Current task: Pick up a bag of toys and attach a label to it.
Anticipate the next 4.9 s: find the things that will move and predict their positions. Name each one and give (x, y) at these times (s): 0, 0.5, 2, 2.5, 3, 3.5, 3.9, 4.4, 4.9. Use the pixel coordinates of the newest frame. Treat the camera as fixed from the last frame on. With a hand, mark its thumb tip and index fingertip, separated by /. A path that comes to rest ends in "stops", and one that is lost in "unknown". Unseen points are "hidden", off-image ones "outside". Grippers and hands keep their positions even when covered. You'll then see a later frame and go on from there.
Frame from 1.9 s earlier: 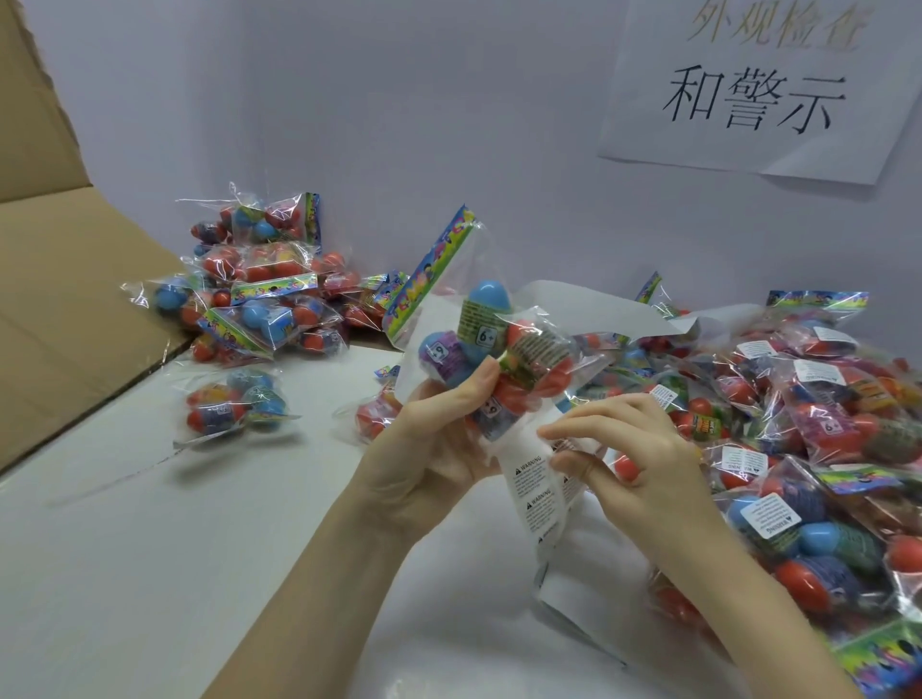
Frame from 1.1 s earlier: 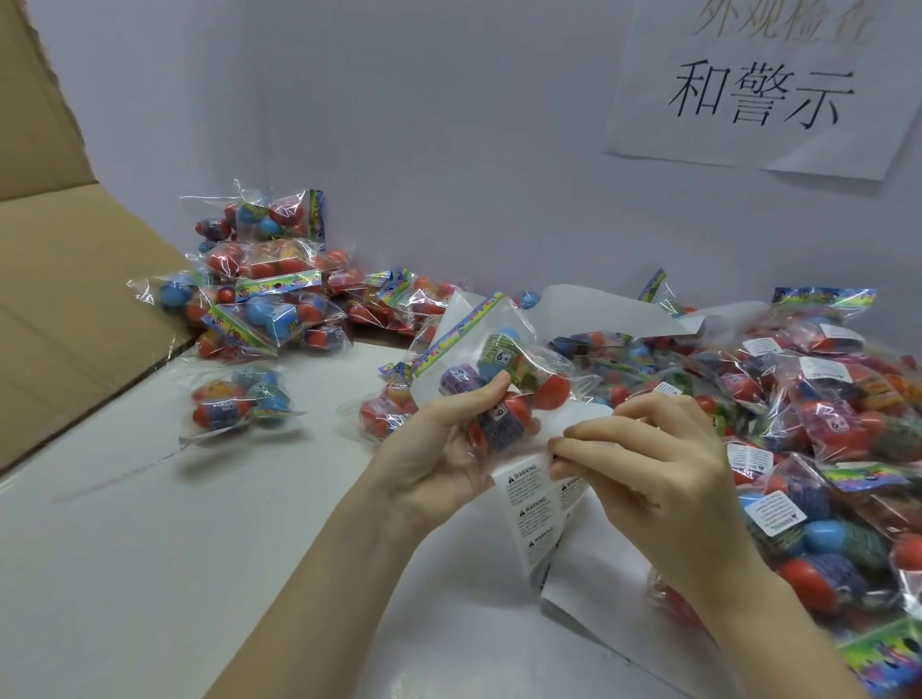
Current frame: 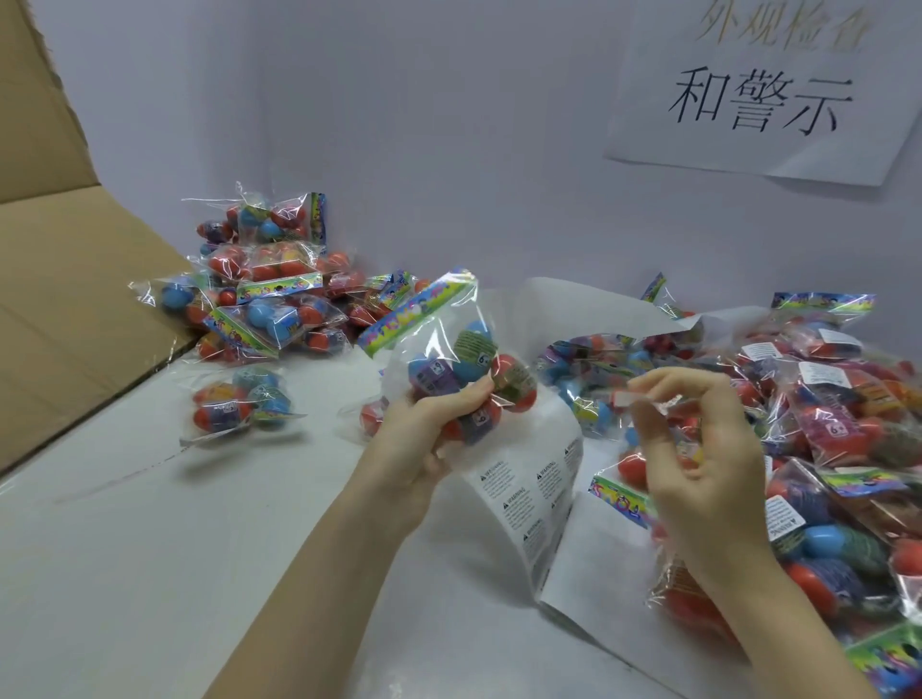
clear bag of blue and red toy eggs: (458, 368) (489, 347) (537, 373) (889, 360) stops
bag of toy eggs with bent header: (241, 404) (241, 404) (241, 404) (250, 379) (344, 277) (682, 347) (598, 371) (570, 411) (593, 376)
small white warning label: (625, 398) (620, 409) (580, 444) (857, 340) stops
left hand: (498, 388)/(497, 372) (520, 378)/(509, 349) (589, 425)/(567, 379) (293, 376)/(266, 360) (397, 318)/(346, 249) (559, 361)/(563, 342) (543, 391)/(556, 381) (581, 396)/(567, 400) (590, 416)/(580, 379)
right hand: (630, 397)/(636, 400) (632, 404)/(623, 395) (596, 420)/(551, 426) (683, 365)/(699, 343) (643, 368)/(646, 341) (629, 407)/(666, 346) (639, 388)/(686, 315) (593, 427)/(558, 409) (574, 455)/(573, 400)

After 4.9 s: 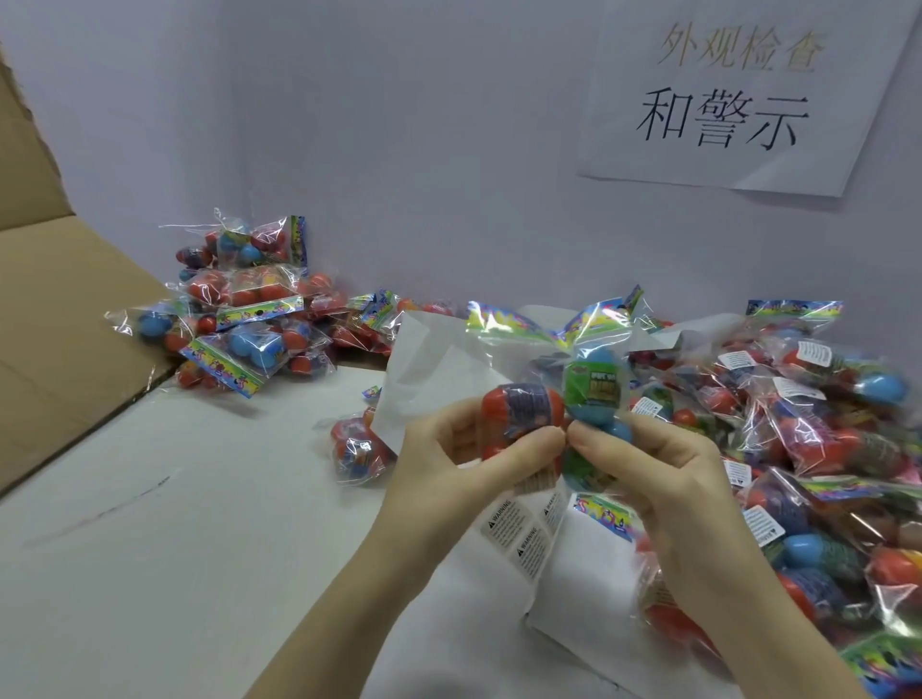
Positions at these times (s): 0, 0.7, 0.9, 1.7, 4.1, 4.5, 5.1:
bag of toy eggs with bent header: (558, 404) (529, 376) (525, 375) (535, 370) (536, 337) (506, 370) (470, 410)
white sheet of warning labels: (511, 519) (511, 519) (511, 519) (511, 519) (511, 519) (511, 519) (515, 500)
left hand: (565, 437)/(555, 398) (572, 422)/(576, 403) (546, 414)/(543, 374) (528, 400)/(521, 369) (530, 442)/(506, 351) unknown
right hand: (551, 477)/(548, 420) (504, 469)/(533, 403) (561, 439)/(592, 367) (623, 404)/(615, 376) (612, 420)/(602, 368) unknown

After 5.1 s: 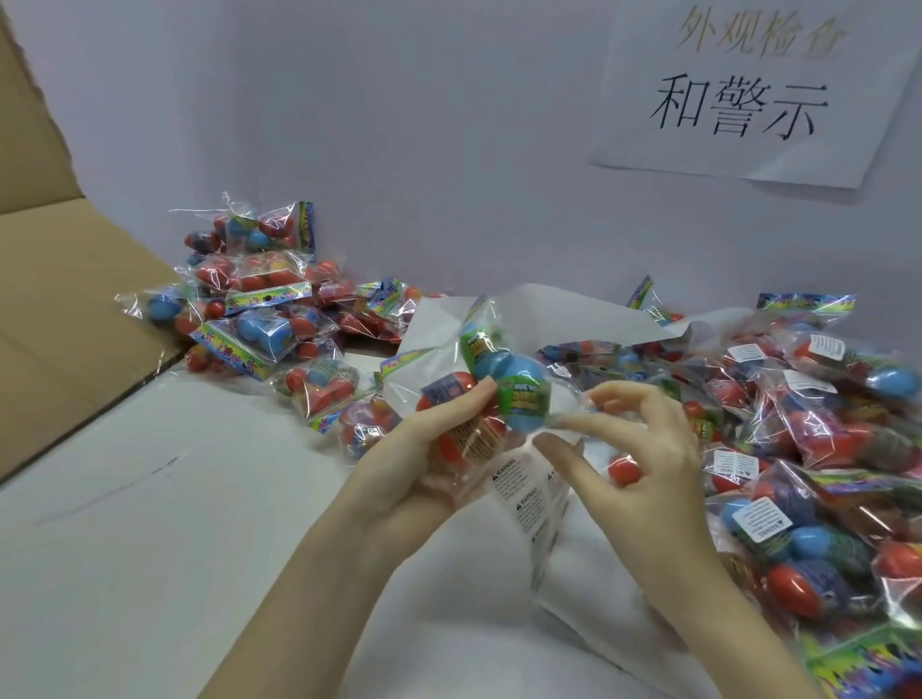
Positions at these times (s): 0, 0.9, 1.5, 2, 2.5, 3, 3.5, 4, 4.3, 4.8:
bag of toy eggs with bent header: (483, 392) (484, 394) (450, 385) (483, 373) (501, 396) (503, 390) (512, 396) (840, 349) hidden hidden
clear bag of red toy eggs: (366, 427) (366, 427) (366, 427) (366, 427) (366, 427) (366, 427) (366, 427) (366, 427) (366, 442) (354, 474)
white sheet of warning labels: (526, 483) (525, 501) (488, 428) stops
small white warning label: hidden (514, 480) (639, 375) (603, 406) (570, 435) (566, 436) (561, 462) (780, 328) hidden hidden
left hand: (505, 400)/(523, 394) (502, 397)/(527, 391) (483, 393)/(488, 387) (523, 398)/(527, 379) (532, 407)/(543, 413) (562, 445)/(555, 396) (585, 486)/(560, 436) (346, 382)/(326, 371) (361, 415)/(350, 412) (382, 477)/(366, 402)
right hand: (520, 439)/(530, 418) (515, 460)/(529, 462) (575, 418)/(650, 381) (531, 417)/(589, 390) (593, 435)/(598, 440) (558, 445)/(575, 441) (593, 473)/(532, 461) (709, 356)/(726, 333) (657, 380)/(694, 332) (648, 387)/(667, 351)

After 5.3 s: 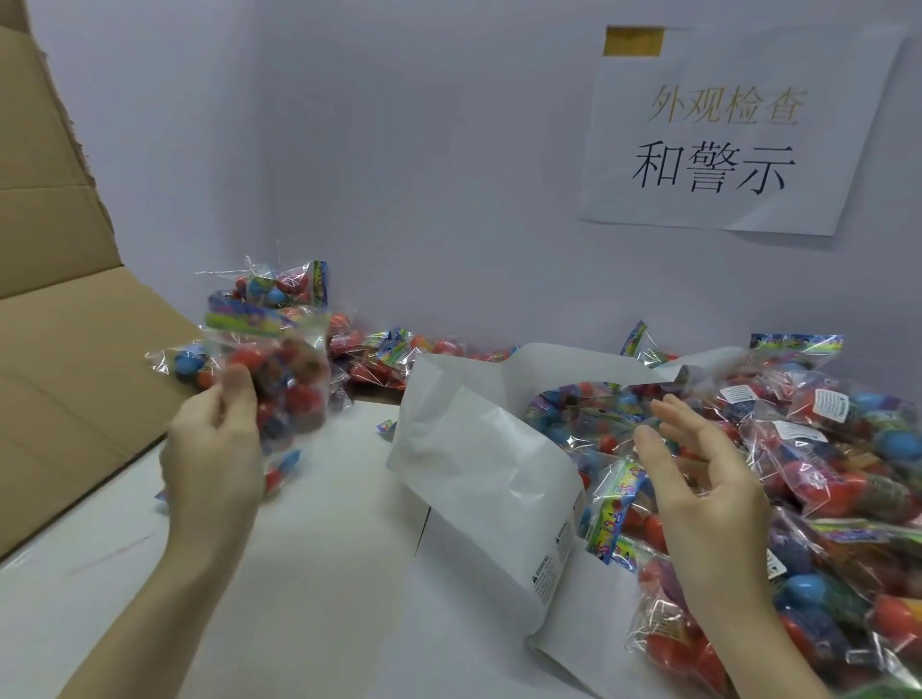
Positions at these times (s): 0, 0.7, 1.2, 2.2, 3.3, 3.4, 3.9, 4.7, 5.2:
clear bag of red toy eggs: (271, 378) (591, 455) (568, 481) (556, 412) (481, 436) (480, 437) (482, 434) (595, 403) (430, 413)
left hand: (245, 353)/(283, 394) (600, 462)/(596, 450) (588, 518)/(564, 448) (538, 422)/(513, 413) (534, 450)/(536, 414) (532, 449)/(531, 410) (535, 455)/(535, 422) (533, 428)/(472, 388) (470, 418)/(493, 407)
right hand: (618, 419)/(642, 400) (574, 484)/(562, 453) (602, 462)/(574, 444) (574, 443)/(606, 399) (559, 458)/(557, 459) (565, 456)/(563, 457) (539, 509)/(524, 513) (652, 423)/(641, 402) (575, 448)/(582, 416)

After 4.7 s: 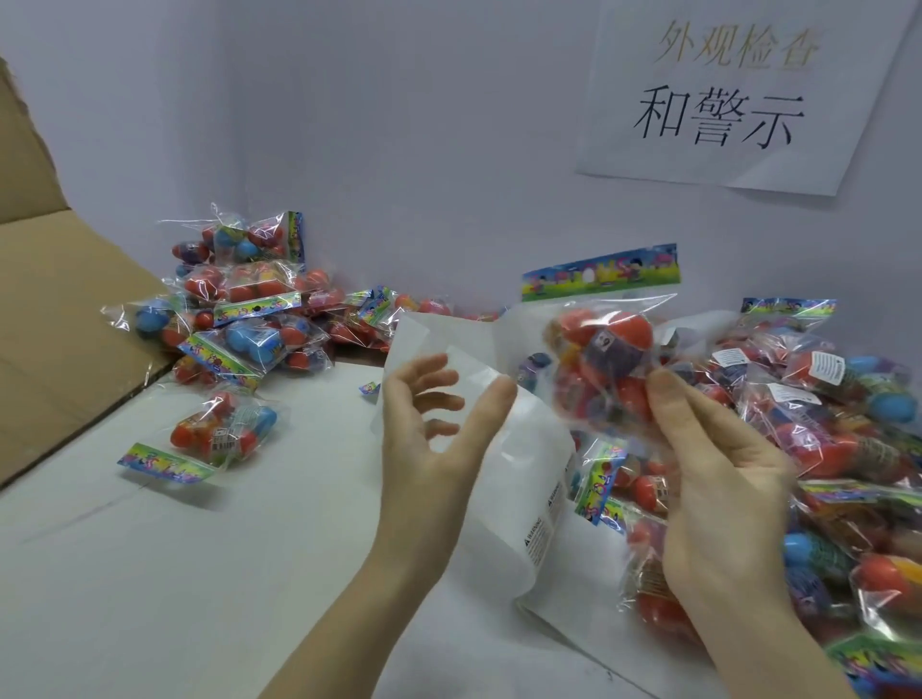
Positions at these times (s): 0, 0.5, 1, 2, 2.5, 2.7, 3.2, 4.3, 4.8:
clear bag of red toy eggs: (605, 357) (433, 356) (490, 411) (447, 408) (440, 414) (420, 412) (504, 396) stops
white sheet of warning labels: (501, 468) (501, 468) (524, 509) (506, 474) (496, 475) (487, 480) (489, 511) stops
small white warning label: hidden hidden hidden (555, 469) (546, 466) (535, 462) hidden (583, 415) (566, 435)
left hand: (532, 387)/(464, 345) (463, 375)/(488, 364) (506, 425)/(528, 432) (469, 398)/(482, 389) (458, 398)/(469, 387) (440, 389)/(445, 385) (551, 436)/(534, 413) (526, 414)/(522, 386) (557, 411)/(528, 379)
right hand: (660, 382)/(647, 359) (571, 410)/(580, 376) (544, 445)/(573, 420) (554, 468)/(555, 432) (549, 461)/(547, 432) (547, 468)/(546, 461) (540, 468)/(615, 366) (570, 433)/(586, 421) (539, 443)/(564, 425)

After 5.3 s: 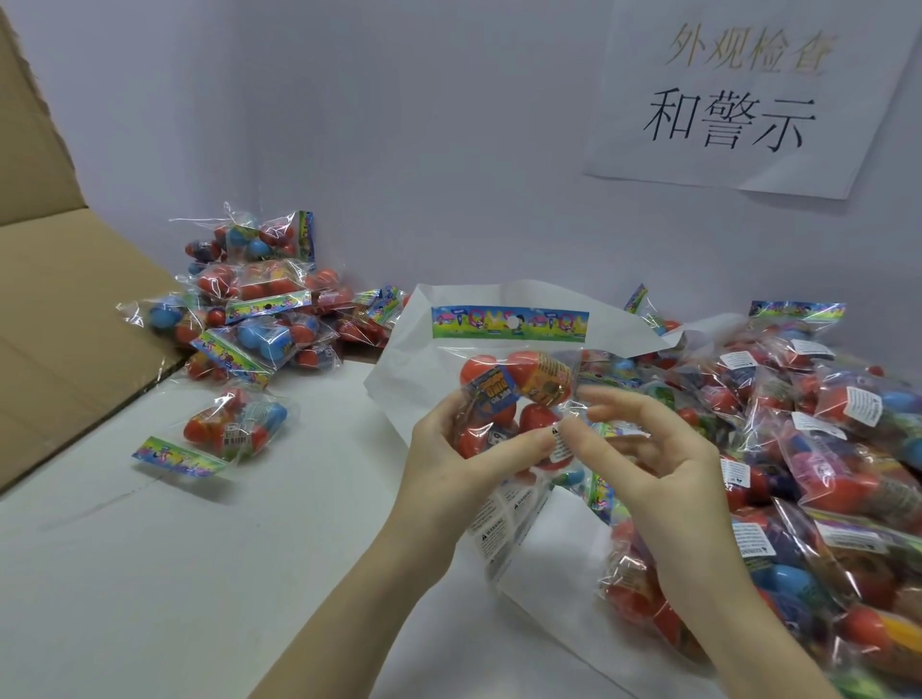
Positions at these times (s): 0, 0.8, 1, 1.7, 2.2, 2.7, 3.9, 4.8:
clear bag of red toy eggs: (513, 398) (707, 404) stops
bag of three red toy eggs and one blue: (229, 428) (229, 428) (227, 416) (602, 397) (563, 404) (570, 388) (472, 349) (476, 370)
white sheet of warning labels: (501, 512) (501, 512) (501, 512) (501, 512) (501, 512) (501, 512) (511, 459) (507, 478)
small white warning label: (562, 440) (669, 371) stops
left hand: (576, 446)/(538, 396) (319, 410)/(260, 390) (260, 424)/(221, 401) (563, 416)/(572, 383) (516, 416)/(513, 384) (506, 416)/(463, 358) (491, 406)/(497, 384) (485, 396)/(514, 392)
right hand: (571, 431)/(574, 387) (659, 383)/(663, 356) (613, 396)/(631, 359) (582, 458)/(565, 394) (617, 460)/(602, 373) (588, 457)/(583, 384) (537, 452)/(549, 418) (526, 490)/(530, 453)

